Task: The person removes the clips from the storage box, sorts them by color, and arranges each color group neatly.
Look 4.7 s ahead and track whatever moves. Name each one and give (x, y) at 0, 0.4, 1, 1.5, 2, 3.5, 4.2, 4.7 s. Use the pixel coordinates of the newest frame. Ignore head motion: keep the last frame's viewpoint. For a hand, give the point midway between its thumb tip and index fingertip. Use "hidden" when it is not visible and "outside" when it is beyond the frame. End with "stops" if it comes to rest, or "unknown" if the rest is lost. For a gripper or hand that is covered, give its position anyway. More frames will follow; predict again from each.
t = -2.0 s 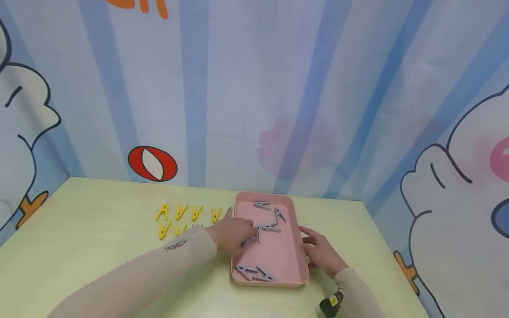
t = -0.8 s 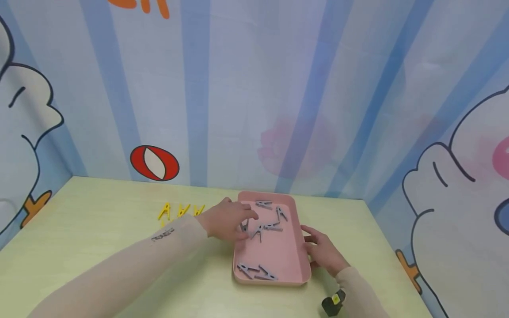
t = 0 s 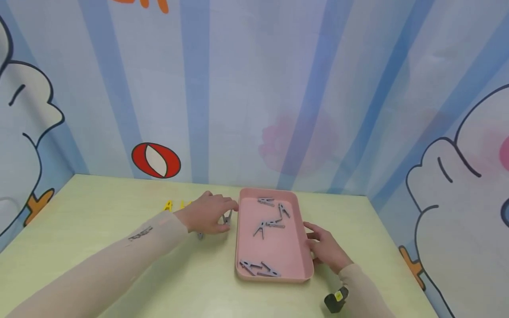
gray clothespin: (227, 217) (222, 220) (218, 226) (216, 230) (215, 231) hidden hidden hidden
left hand: (236, 213) (229, 217) (226, 223) (225, 226) (225, 225) (265, 225) stops

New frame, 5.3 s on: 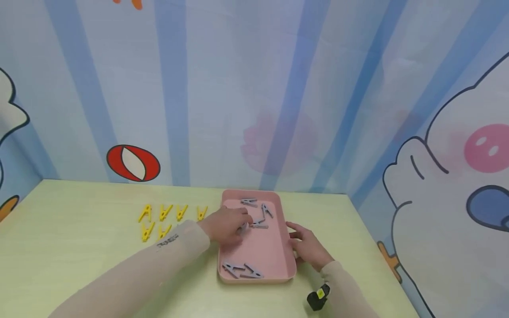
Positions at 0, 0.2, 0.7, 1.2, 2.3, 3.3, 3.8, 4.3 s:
gray clothespin: (242, 228) (238, 225) (225, 221) (202, 216) (144, 243) (144, 252) stops
left hand: (247, 225) (245, 224) (233, 220) (212, 217) (163, 239) (162, 247) (164, 239) (185, 225)

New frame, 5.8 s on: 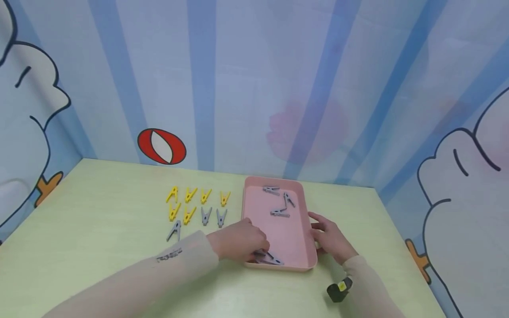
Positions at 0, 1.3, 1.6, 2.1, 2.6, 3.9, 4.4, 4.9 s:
gray clothespin: (258, 254) (261, 243) (258, 234) (247, 222) (227, 210) (189, 238) stops
left hand: (258, 249) (266, 236) (263, 228) (253, 217) (235, 207) (200, 222) (204, 219) (245, 222)

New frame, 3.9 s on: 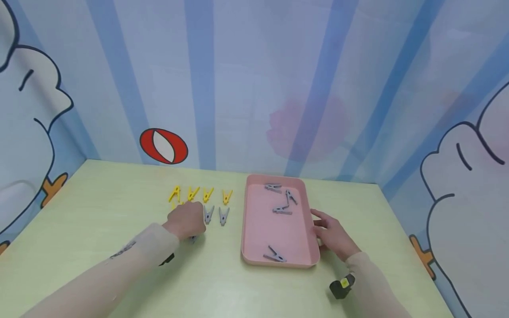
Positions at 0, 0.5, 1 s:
left hand: (203, 220) (207, 217) (247, 220)

